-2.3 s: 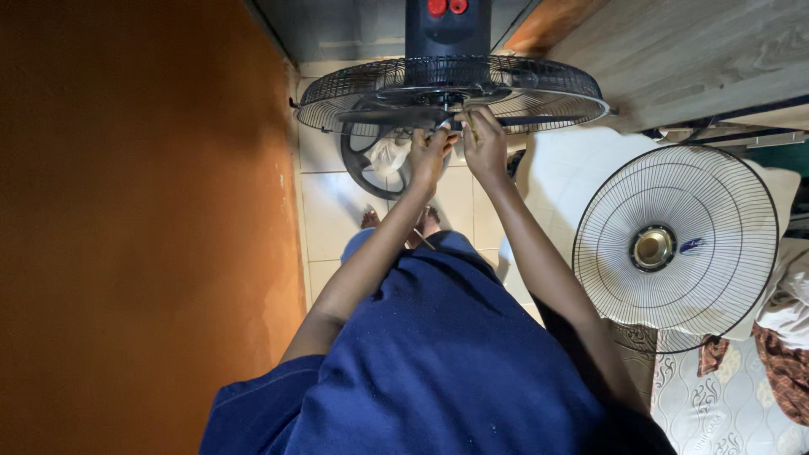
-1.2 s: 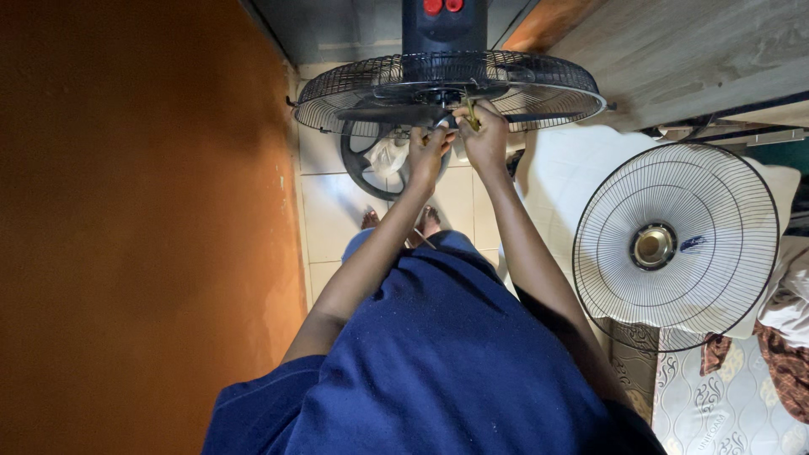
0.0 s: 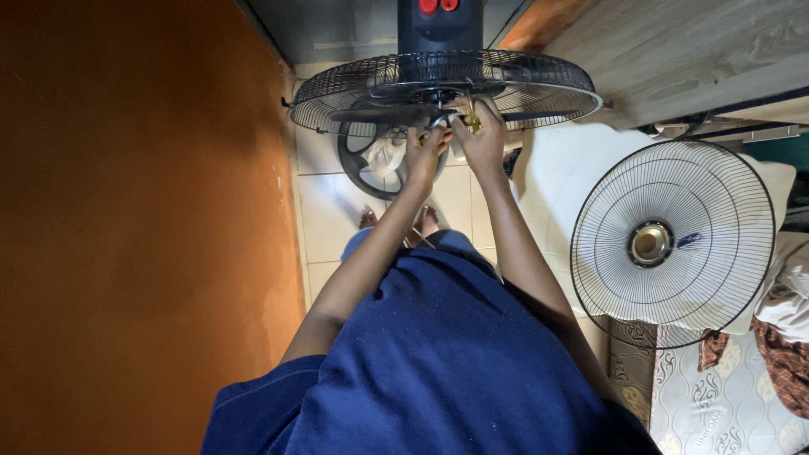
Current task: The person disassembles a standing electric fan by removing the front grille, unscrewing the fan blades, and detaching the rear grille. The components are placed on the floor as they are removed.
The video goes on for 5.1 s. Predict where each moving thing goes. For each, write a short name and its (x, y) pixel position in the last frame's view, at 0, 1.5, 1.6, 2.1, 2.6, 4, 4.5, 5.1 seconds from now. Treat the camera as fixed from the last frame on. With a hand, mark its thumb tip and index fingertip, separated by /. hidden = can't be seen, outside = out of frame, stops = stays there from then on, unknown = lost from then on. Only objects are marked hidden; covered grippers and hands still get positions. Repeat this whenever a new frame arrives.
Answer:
yellow-handled screwdriver: (473, 118) (470, 122) (467, 125) (469, 119) (467, 117) (470, 119) (493, 128) (450, 133)
left hand: (441, 126)/(435, 125) (443, 126)/(435, 120) (443, 126)/(435, 122) (443, 128)/(435, 127) (441, 131)/(432, 122) (440, 129)/(433, 123) (436, 129)/(431, 121) (413, 135)/(419, 131)
right hand: (455, 120)/(458, 104) (459, 121)/(455, 111) (459, 122)/(456, 112) (455, 119)/(455, 112) (450, 118)/(458, 117) (455, 121)/(459, 115) (474, 129)/(473, 121) (446, 147)/(448, 108)

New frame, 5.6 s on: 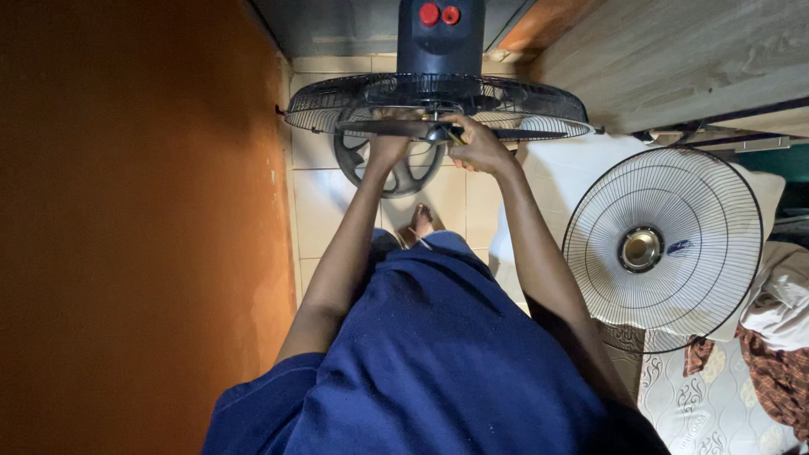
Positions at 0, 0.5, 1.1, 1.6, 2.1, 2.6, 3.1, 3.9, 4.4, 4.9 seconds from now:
black three-blade fan propeller: (436, 131) (431, 131) (428, 138) (441, 138) (435, 145) (446, 206) (469, 238) (478, 222) (490, 231) (494, 229)
yellow-handled screwdriver: (455, 138) (449, 141) (445, 154) (457, 193) (430, 171) (442, 237) (488, 259) (567, 297) (533, 247) (524, 238)
black fan head with rear wire grille: (437, 92) (436, 87) (437, 90) (440, 95) (438, 105) (430, 95) (461, 120) (421, 79) stops
left hand: (417, 126)/(420, 115) (422, 105)/(413, 120) (422, 114)/(420, 127) (436, 118)/(433, 125) (430, 127)/(433, 128) (430, 125)/(432, 128) (458, 156)/(458, 161) (478, 221)/(476, 205) (482, 225)/(479, 213) (488, 224)/(485, 212)
right hand: (450, 153)/(440, 121) (443, 158)/(440, 117) (437, 169)/(440, 128) (470, 162)/(447, 166) (454, 132)/(422, 149) (462, 195)/(436, 210) (485, 236)/(462, 235) (546, 282)/(539, 272) (509, 236)/(501, 234) (502, 238)/(498, 232)

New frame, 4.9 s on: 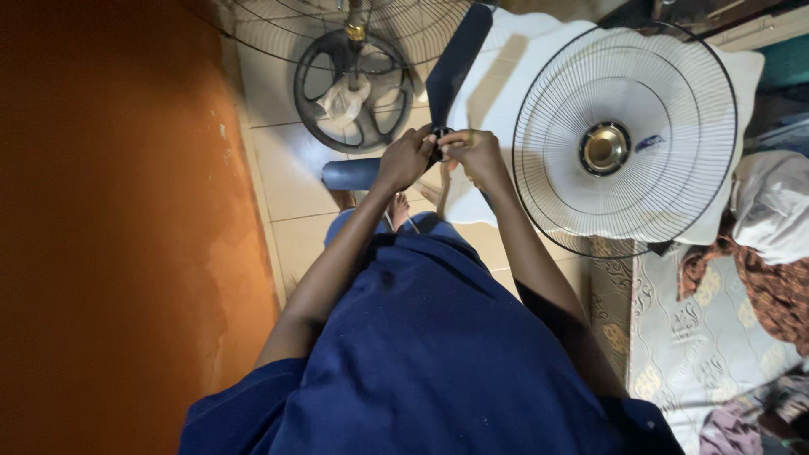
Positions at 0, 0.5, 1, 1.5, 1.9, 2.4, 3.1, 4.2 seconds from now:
black three-blade fan propeller: (440, 144) (456, 151) (544, 160) (583, 138) (565, 143) stops
yellow-handled screwdriver: (470, 149) hidden hidden hidden (389, 91) (340, 44) (327, 49) (351, 41)
black plastic locking ring nut: (356, 12) (356, 12) (356, 12) (356, 12) (356, 12) outside outside outside
left hand: (431, 136)/(430, 126) (445, 146)/(447, 135) (467, 153)/(469, 120) (378, 94)/(377, 82) (327, 25)/(334, 27) outside/(324, 3) outside/(337, 15) (307, 17)/outside
right hand: (447, 151)/(444, 146) (467, 189)/(483, 146) (546, 180)/(556, 174) (581, 152)/(592, 156) (388, 35)/(380, 44) outside/(337, 0) outside/(360, 4) outside

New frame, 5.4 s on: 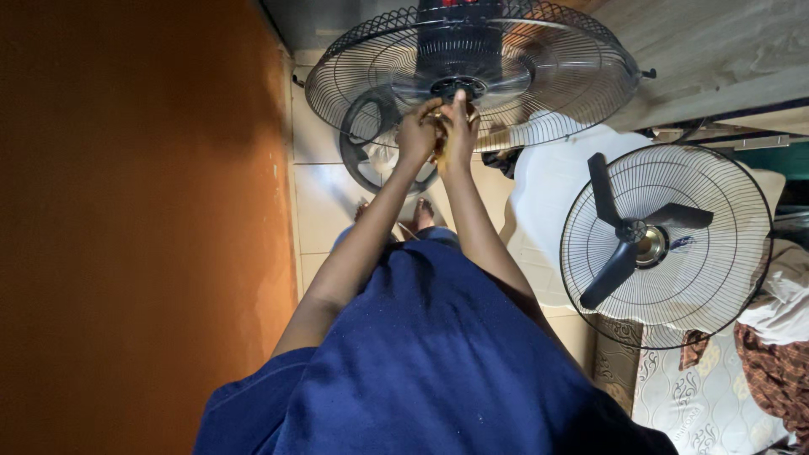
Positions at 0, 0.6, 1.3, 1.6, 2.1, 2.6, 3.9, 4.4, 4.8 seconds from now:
yellow-handled screwdriver: (441, 147) (441, 127) (447, 148) (448, 149) (448, 151) (458, 154) stops
left hand: (428, 122)/(436, 107) (427, 116)/(440, 87) (428, 121)/(438, 105) (426, 116)/(437, 97) (435, 128)/(443, 108) (428, 131)/(437, 102) (430, 135)/(438, 99) (431, 136)/(438, 110) (431, 140)/(437, 115)
right hand: (462, 100)/(462, 103) (446, 94)/(474, 95) (460, 98)/(461, 102) (445, 113)/(477, 105) (470, 102)/(471, 107) (479, 116)/(480, 110) (478, 117)/(476, 112) (473, 101)/(467, 109) (478, 109)/(466, 115)

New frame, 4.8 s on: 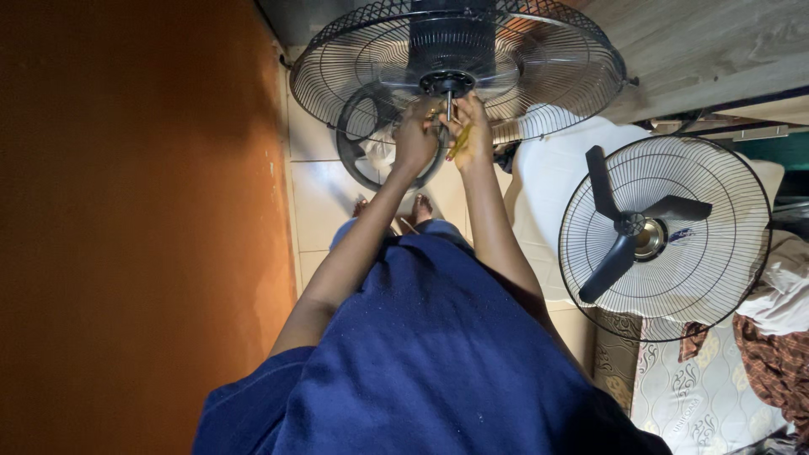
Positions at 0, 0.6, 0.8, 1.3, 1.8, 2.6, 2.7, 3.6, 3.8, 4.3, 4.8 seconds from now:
yellow-handled screwdriver: (460, 140) (474, 145) (456, 140) (463, 181) (560, 283) (695, 264) (713, 262) (431, 128) (430, 128) (433, 125) (430, 100)
black plastic locking ring nut: (447, 86) (454, 94) (454, 113) (449, 148) (570, 245) hidden hidden hidden hidden hidden hidden
black fan head with rear wire grille: (453, 66) (453, 66) (453, 66) (453, 66) (453, 66) (453, 66) (453, 66) (427, 59) stops
left hand: (428, 130)/(434, 104) (417, 127)/(426, 99) (443, 113)/(447, 99) (438, 140)/(447, 131) (512, 225)/(519, 227) (451, 209)/(456, 206) (437, 201)/(443, 199) (407, 71)/(428, 87) (411, 76)/(431, 94) (416, 73)/(428, 105) (414, 69)/(429, 93)
right hand: (475, 97)/(463, 103) (495, 105)/(494, 98) (473, 102)/(463, 109) (463, 147)/(461, 140) (582, 257)/(579, 251) (649, 230)/(647, 229) (656, 222)/(654, 221) (430, 108)/(415, 106) (429, 106)/(414, 106) (433, 110)/(423, 108) (428, 106)/(429, 96)

